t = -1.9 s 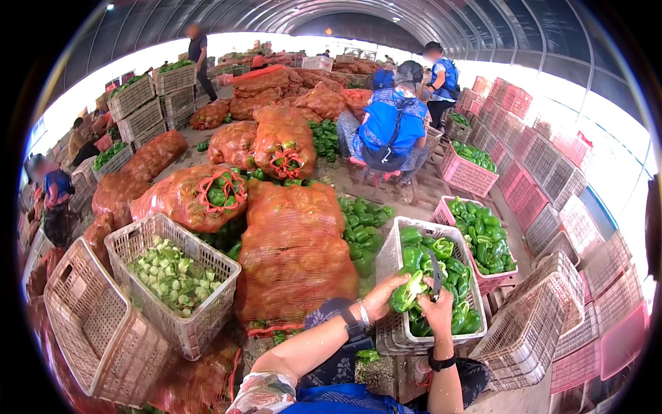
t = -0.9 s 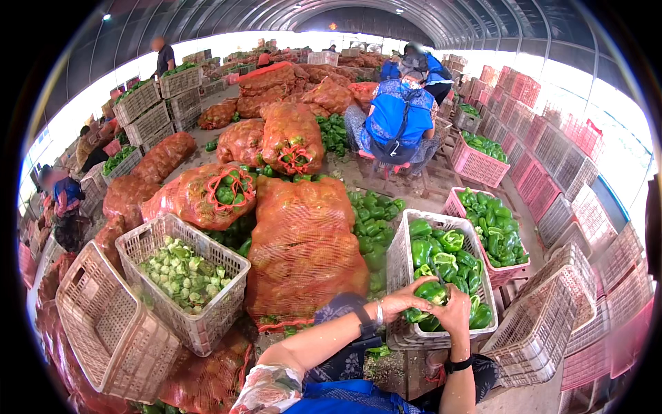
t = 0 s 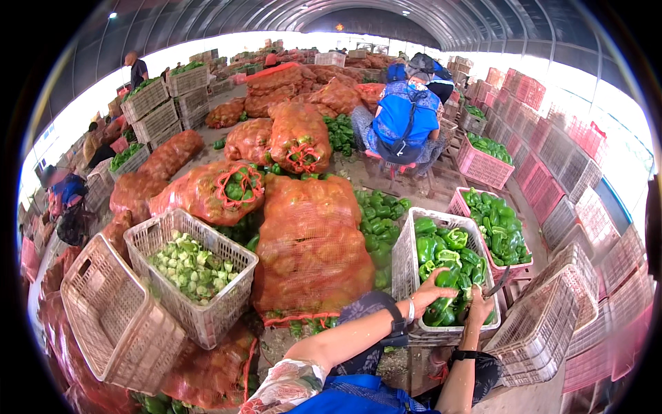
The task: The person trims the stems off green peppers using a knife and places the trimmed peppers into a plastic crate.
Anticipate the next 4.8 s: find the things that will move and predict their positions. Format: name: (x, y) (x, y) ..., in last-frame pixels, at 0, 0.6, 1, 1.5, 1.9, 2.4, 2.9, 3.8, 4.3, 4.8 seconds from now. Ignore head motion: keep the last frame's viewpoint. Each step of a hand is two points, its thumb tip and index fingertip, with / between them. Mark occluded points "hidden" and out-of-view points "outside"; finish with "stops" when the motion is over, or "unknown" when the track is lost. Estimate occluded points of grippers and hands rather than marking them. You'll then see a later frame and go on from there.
curved knife: (494, 287) (483, 291) (473, 287) (518, 292) (313, 227) (479, 273) (472, 287) (396, 284) (473, 283) (481, 279)
green pepper: hidden hidden hidden hidden hidden hidden (343, 325) (333, 299) (419, 282) (419, 259)
left hand: (454, 294)/(448, 273) (458, 284)/(458, 288) (446, 282)/(445, 281) (421, 260)/(424, 253) (301, 322)/(302, 323) (324, 328)/(322, 326) (346, 313)/(345, 307) (334, 321)/(329, 286) (412, 300)/(419, 265) (411, 263)/(421, 248)
right hand: (475, 286)/(477, 287) (468, 288)/(469, 287) (455, 285)/(462, 283) (513, 280)/(510, 280) (299, 255)/(301, 237) (459, 282)/(459, 271) (452, 296)/(451, 289) (364, 305)/(374, 282) (437, 293)/(446, 277) (466, 285)/(481, 273)

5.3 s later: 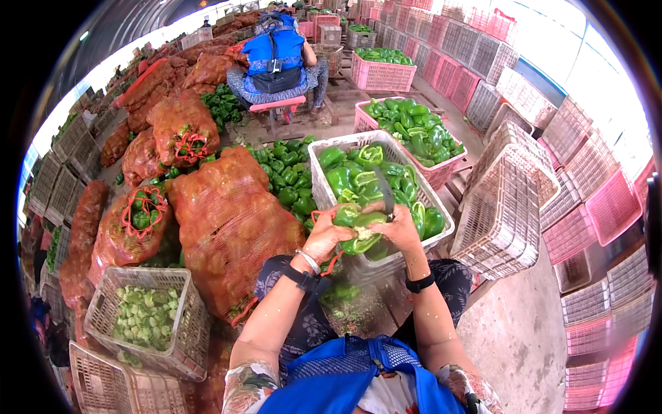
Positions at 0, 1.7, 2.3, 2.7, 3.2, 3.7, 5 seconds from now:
curved knife: (386, 197) hidden (439, 211) (387, 169) (259, 209) (424, 191) (338, 208)
green pepper: (358, 228) (375, 219) hidden hidden hidden hidden hidden
green pepper: hidden hidden hidden (274, 352) (286, 336) (282, 340) hidden
left hand: (354, 234)/(358, 210) (372, 233)/(365, 207) (325, 166)/(338, 172) (253, 301)/(258, 311) (289, 352)/(281, 348) (295, 312)/(284, 306) (333, 223)/(315, 199)
right hand: (366, 226)/(367, 211) (390, 201)/(401, 193) (418, 208)/(420, 207) (373, 156)/(363, 156) (260, 237)/(254, 233) (409, 208)/(404, 201) (351, 232)/(352, 215)

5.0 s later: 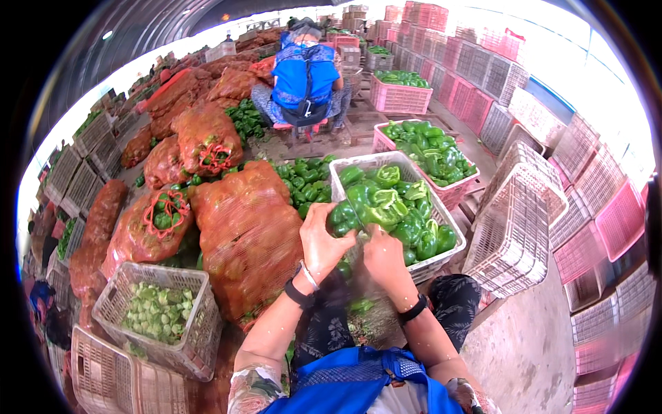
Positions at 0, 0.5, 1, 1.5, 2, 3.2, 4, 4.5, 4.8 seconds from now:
curved knife: (358, 219) (409, 226) (388, 232) (403, 218) (477, 218) (478, 228) (300, 155) (353, 177) (391, 192)
green pepper: (346, 217) (362, 197) (374, 234) (379, 241) (365, 154) (380, 170) hidden hidden hidden
left hand: (352, 231)/(338, 208) (364, 205)/(355, 186) (377, 244)/(371, 223) (374, 234)/(377, 223) (366, 154)/(361, 146) (395, 184)/(390, 173) (265, 348)/(262, 343) (299, 364)/(286, 355) (302, 353)/(304, 340)
right hand: (369, 242)/(370, 226) (407, 239)/(408, 236) (375, 241)/(383, 225) (384, 239)/(386, 224) (468, 235)/(458, 227) (471, 243)/(463, 237) (283, 182)/(284, 193) (333, 199)/(332, 174) (370, 207)/(368, 188)

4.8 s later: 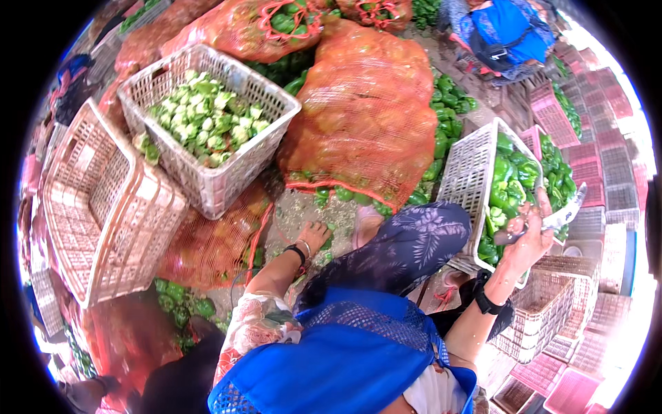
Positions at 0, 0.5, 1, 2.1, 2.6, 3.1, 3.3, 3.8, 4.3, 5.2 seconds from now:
curved knife: (555, 218) (550, 220) (477, 190) (531, 225) (532, 213) (523, 219) (522, 217) (539, 245) (546, 259) (531, 260)
green pepper: (322, 238) (308, 224) (486, 159) (523, 178) (519, 199) (495, 222) (494, 226) (526, 226) (509, 207) hidden
left hand: (319, 243)/(329, 231) (309, 224)/(306, 223) (465, 134)/(479, 147) (518, 161)/(521, 173) (516, 198)/(517, 194) (505, 198)/(504, 201) (506, 208)/(504, 207) (534, 221)/(537, 201) (535, 199)/(528, 188) (525, 217)/(526, 208)
right hand: (533, 209)/(541, 192) (520, 218)/(528, 201) (480, 214)/(485, 198) (525, 240)/(523, 239) (511, 220)/(523, 212) (499, 225)/(499, 216) (497, 230)/(499, 220) (527, 231)/(526, 230) (538, 252)/(540, 241) (538, 254)/(537, 248)

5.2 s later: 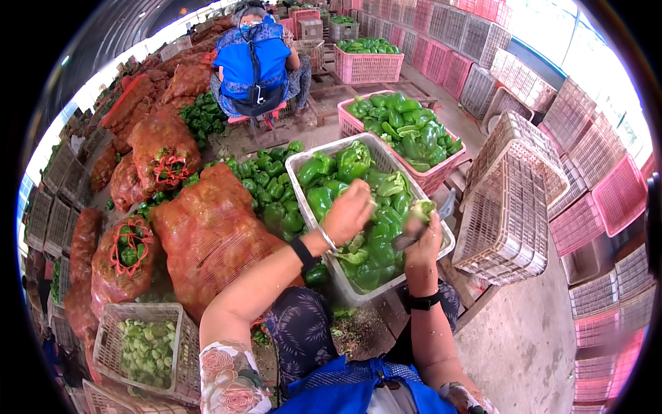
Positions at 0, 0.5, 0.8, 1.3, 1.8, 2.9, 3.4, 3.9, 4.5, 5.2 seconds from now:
curved knife: (429, 224) (438, 220) (347, 177) (220, 211) (341, 202) (303, 274) (319, 254) (338, 245) (392, 209) (381, 211)
green pepper: hidden hidden hidden hidden hidden (262, 269) (300, 256) (313, 256) (335, 201) (354, 236)
left hand: (374, 208)/(370, 199) (277, 266)/(277, 260) (272, 344)/(272, 349) (279, 333)/(272, 326) (294, 306)/(280, 309) (245, 271)/(252, 260) (298, 272)/(278, 254) (308, 267)/(291, 250) (325, 209)/(321, 189) (357, 259)/(357, 225)
right hand: (430, 210)/(423, 208) (454, 195)/(448, 190) (342, 148)/(336, 149) (220, 242)/(213, 227) (328, 231)/(324, 218) (317, 287)/(309, 263) (337, 275)/(333, 261) (348, 262)/(349, 255) (383, 229)/(381, 229) (358, 236)/(367, 217)

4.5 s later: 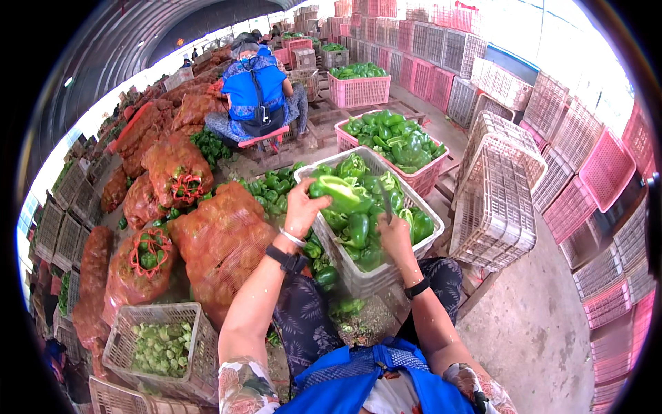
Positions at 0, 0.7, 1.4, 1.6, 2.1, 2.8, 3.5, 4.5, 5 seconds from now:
curved knife: (386, 202) (376, 201) (450, 197) (448, 197) (428, 197) (415, 191) hidden (389, 219) (408, 223)
green pepper: (337, 194) (355, 222) (319, 162) (357, 169) hidden hidden hidden hidden hidden
left hand: (330, 200)/(326, 185) (359, 239)/(357, 210) (326, 170)/(324, 155) (358, 181)/(360, 164) (387, 186)/(389, 191) (380, 197)/(377, 195) (344, 192)/(344, 185) (306, 308)/(306, 308) (302, 314)/(299, 300)
right hand: (379, 219)/(379, 221) (358, 223)/(365, 208) (442, 213)/(435, 198) (443, 216)/(433, 204) (410, 217)/(413, 204) (388, 202)/(391, 196) (412, 188)/(404, 188) (393, 233)/(389, 221) (407, 245)/(403, 233)

